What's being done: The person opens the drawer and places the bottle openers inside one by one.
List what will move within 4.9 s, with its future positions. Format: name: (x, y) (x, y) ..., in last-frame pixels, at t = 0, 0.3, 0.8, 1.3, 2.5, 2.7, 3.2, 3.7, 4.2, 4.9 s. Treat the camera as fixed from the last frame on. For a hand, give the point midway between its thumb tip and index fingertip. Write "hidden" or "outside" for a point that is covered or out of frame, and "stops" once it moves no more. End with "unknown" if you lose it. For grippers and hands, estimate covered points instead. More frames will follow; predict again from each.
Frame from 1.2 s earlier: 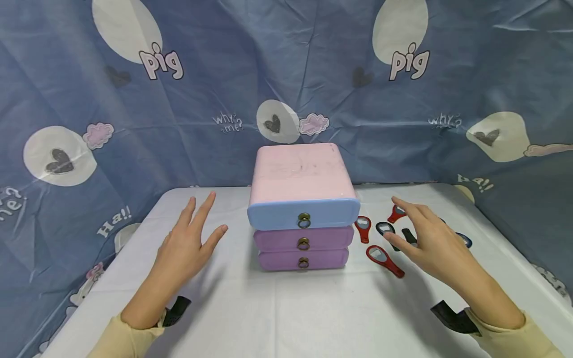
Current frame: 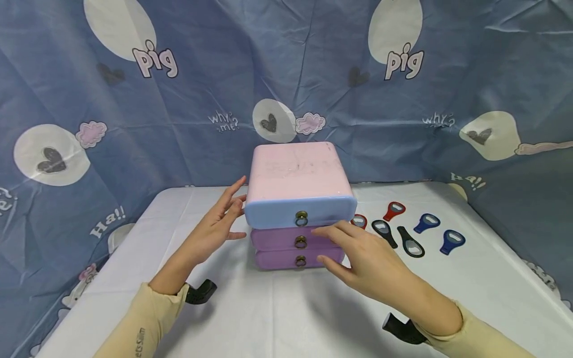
light blue drawer with ring pull: (301, 213) (301, 213) (301, 213) (301, 213) (300, 212) (301, 212) (301, 215) (303, 221) (305, 234) (307, 246)
right hand: (310, 246) (299, 244) (294, 242) (297, 240) (299, 235) (300, 234) (301, 239) (306, 248) (308, 268) (311, 297)

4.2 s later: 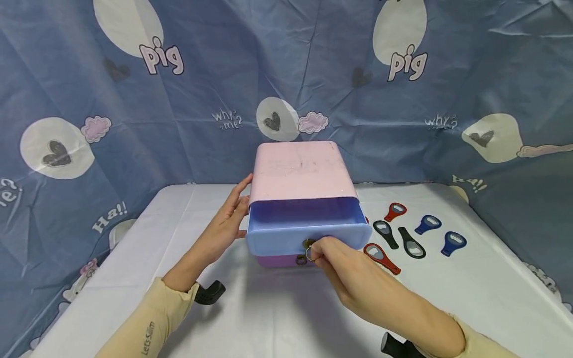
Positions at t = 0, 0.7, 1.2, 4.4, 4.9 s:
light blue drawer with ring pull: (308, 231) (310, 243) stops
right hand: (310, 264) (313, 292) (315, 305) unknown

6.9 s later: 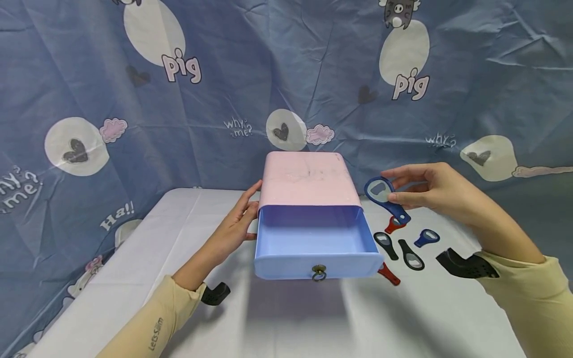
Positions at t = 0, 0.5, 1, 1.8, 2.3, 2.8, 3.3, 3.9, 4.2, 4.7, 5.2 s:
blue bottle opener: (385, 197) (348, 209) (328, 223) (301, 239) (290, 249) stops
right hand: (379, 187) (340, 200) (317, 214) (291, 231) (294, 234) (311, 220) (338, 202) (385, 184) (402, 187) (420, 201) (433, 217)

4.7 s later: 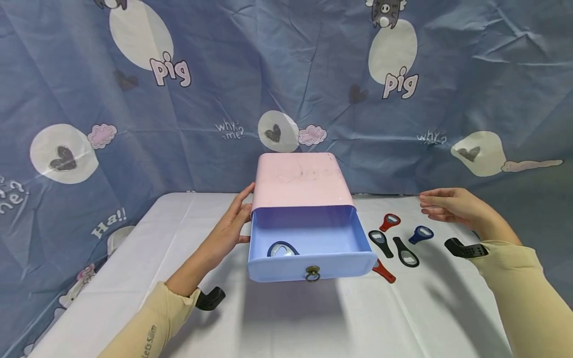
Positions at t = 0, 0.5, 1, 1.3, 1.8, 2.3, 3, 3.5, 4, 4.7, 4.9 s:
blue bottle opener: (422, 234) (422, 234) (422, 234) (422, 234) (420, 234) (415, 232) (411, 230) (411, 229) (411, 219) (412, 204) (411, 201)
right hand: (412, 198) (426, 214) unknown

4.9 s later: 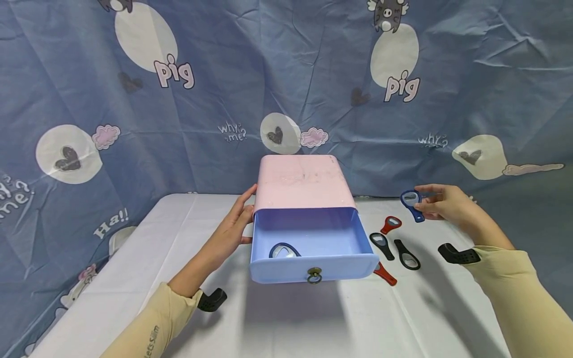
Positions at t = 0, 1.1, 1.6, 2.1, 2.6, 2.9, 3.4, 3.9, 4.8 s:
blue bottle opener: (413, 204) (388, 184) (360, 193) (334, 212) (320, 228) (315, 237) (313, 240) stops
right hand: (409, 198) (381, 174) (351, 183) (325, 204) (312, 219) (306, 228) (306, 233) (312, 231) (319, 267)

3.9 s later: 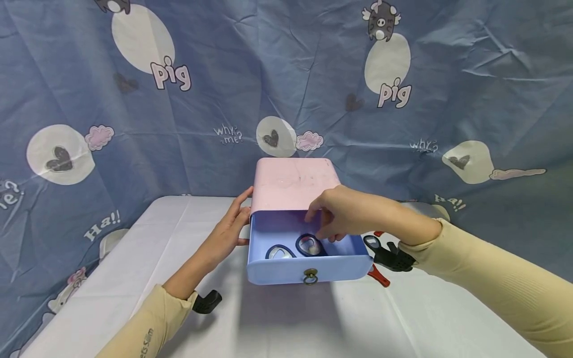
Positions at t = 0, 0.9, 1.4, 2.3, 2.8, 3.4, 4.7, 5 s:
light blue drawer with ring pull: (309, 259) (309, 259) (309, 259) (310, 259) (310, 258) (308, 248) (303, 225) (302, 220)
right hand: (309, 232) (317, 266) (315, 297) (309, 304) (311, 295) (308, 284) (302, 249) (300, 242)

